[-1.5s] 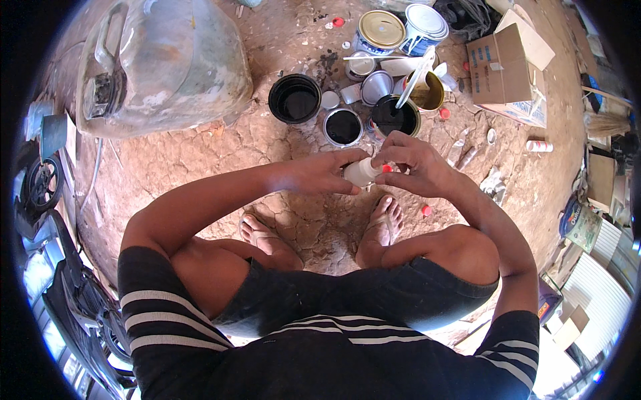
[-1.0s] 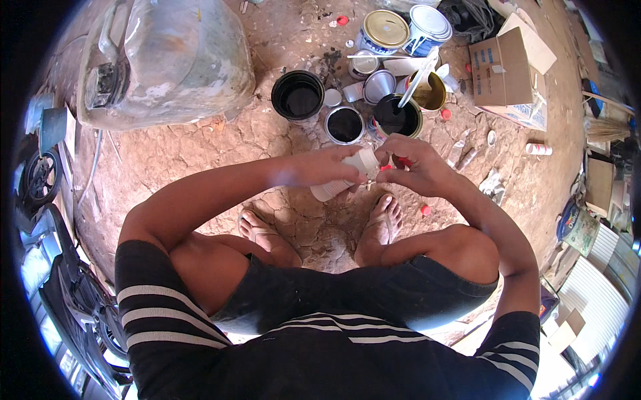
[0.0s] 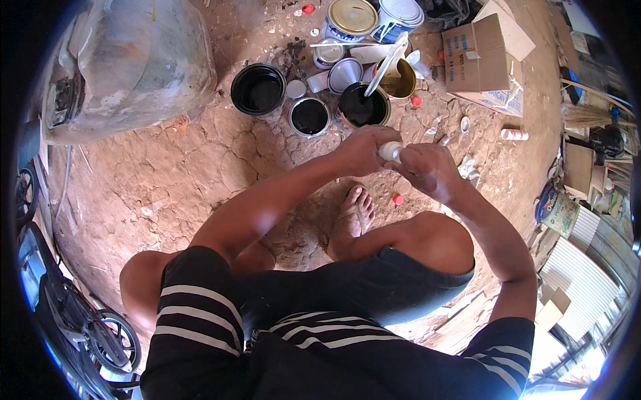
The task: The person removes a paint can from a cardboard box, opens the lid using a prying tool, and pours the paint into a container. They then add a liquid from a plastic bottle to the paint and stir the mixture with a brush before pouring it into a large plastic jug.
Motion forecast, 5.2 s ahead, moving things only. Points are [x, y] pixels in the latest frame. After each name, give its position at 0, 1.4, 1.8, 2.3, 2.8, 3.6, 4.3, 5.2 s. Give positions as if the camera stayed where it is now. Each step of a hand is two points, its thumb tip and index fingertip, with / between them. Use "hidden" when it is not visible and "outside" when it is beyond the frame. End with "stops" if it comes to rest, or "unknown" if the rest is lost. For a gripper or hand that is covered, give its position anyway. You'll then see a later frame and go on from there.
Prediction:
white plastic bottle: [391, 152] [397, 145] [401, 131] [406, 127] [403, 124] [407, 128] [403, 130] [413, 126]
left hand: [395, 166]/[396, 147] [409, 141]/[396, 144] [421, 141]/[407, 140] [446, 193]/[437, 196] [447, 195]/[437, 197] [447, 195]/[439, 196] [446, 195]/[437, 200] [396, 188]/[387, 189]
right hand: [393, 168]/[405, 161] [382, 124]/[393, 110] [387, 128]/[391, 102] [386, 124]/[386, 104] [385, 123]/[387, 104] [388, 123]/[390, 105] [388, 125]/[391, 104] [406, 132]/[413, 117]

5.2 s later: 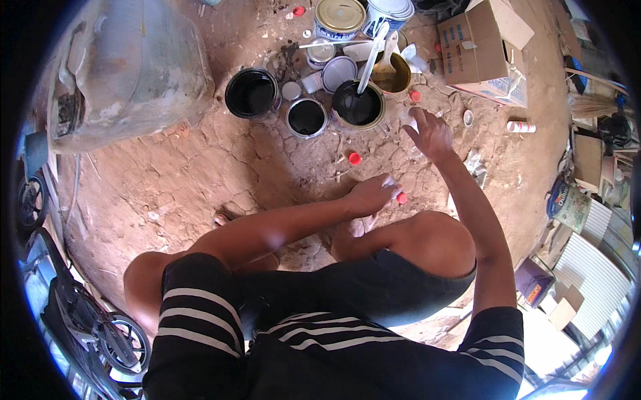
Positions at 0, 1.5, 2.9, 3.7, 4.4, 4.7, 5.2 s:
white plastic bottle: [412, 122] [423, 108] stops
long white stirring stick: [373, 60] [391, 76] [399, 75] [387, 70] [379, 76] stops
left hand: [397, 186]/[390, 188] [300, 262]/[303, 234] [296, 267]/[298, 239] stops
right hand: [407, 129]/[412, 114] [364, 89]/[378, 94] [374, 91]/[384, 92] [367, 90]/[386, 91] [365, 94]/[385, 95] [359, 96]/[375, 97] [369, 97]/[384, 97]

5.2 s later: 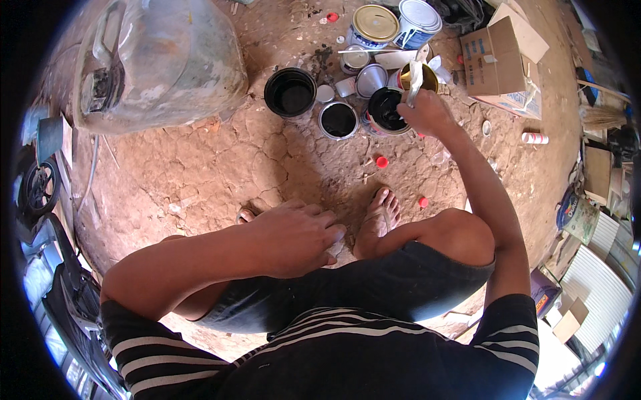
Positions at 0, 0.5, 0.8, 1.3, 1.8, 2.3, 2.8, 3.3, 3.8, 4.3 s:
long white stirring stick: [414, 89] [419, 82] [420, 85] [416, 80] [417, 85] [413, 89] [423, 73] [437, 79] [422, 85] [425, 83]
right hand: [400, 103]/[414, 104] [405, 93]/[415, 95] [403, 102]/[411, 101] [401, 94]/[414, 97] [395, 96]/[403, 99] [393, 101]/[409, 105] [400, 83]/[418, 96] [409, 83]/[417, 97] [403, 92]/[410, 100] [399, 92]/[411, 100]

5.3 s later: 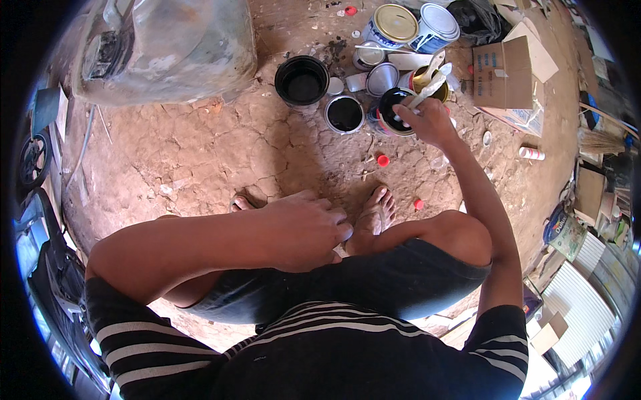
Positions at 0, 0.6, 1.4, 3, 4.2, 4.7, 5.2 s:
long white stirring stick: [424, 94] [429, 94] [429, 89] [422, 94] [436, 95] stops
left hand: [334, 260]/[335, 234] [335, 259]/[338, 233] [334, 252]/[336, 225] stops
right hand: [399, 107]/[405, 109] [403, 101]/[410, 99] [403, 100]/[410, 101] [403, 103]/[407, 101] [413, 98]/[416, 96] [411, 99]/[416, 97] [414, 102]/[421, 103]

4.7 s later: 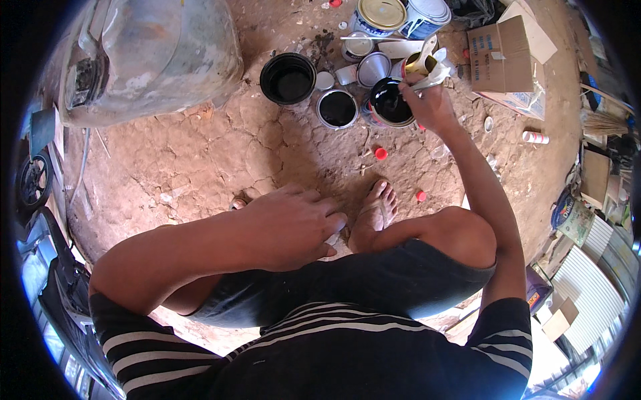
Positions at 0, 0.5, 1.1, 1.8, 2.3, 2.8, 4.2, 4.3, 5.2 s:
long white stirring stick: [425, 83] [429, 85] [412, 83] [436, 93] [477, 82] [435, 84] [420, 81] [430, 88] [430, 84]
right hand: [402, 88]/[407, 86] [406, 92]/[413, 92] [394, 92]/[398, 89] [411, 98]/[416, 101] [472, 66]/[468, 77] [398, 125]/[430, 99] [397, 98]/[397, 91] [405, 100]/[407, 94] [402, 97]/[405, 92]

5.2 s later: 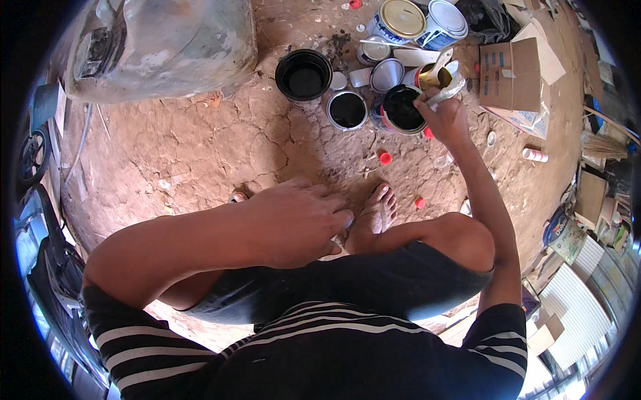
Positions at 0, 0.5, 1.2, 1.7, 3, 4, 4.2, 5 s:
long white stirring stick: [443, 95] [440, 94] [439, 86] [446, 91] [434, 94] [432, 88] [443, 101] [447, 98]
right hand: [414, 105]/[417, 101] [414, 108]/[417, 105] [410, 97]/[415, 94] [420, 103]/[421, 100] [410, 113]/[412, 110] [402, 102]/[403, 98] [413, 113]/[414, 110] [415, 106]/[418, 104]

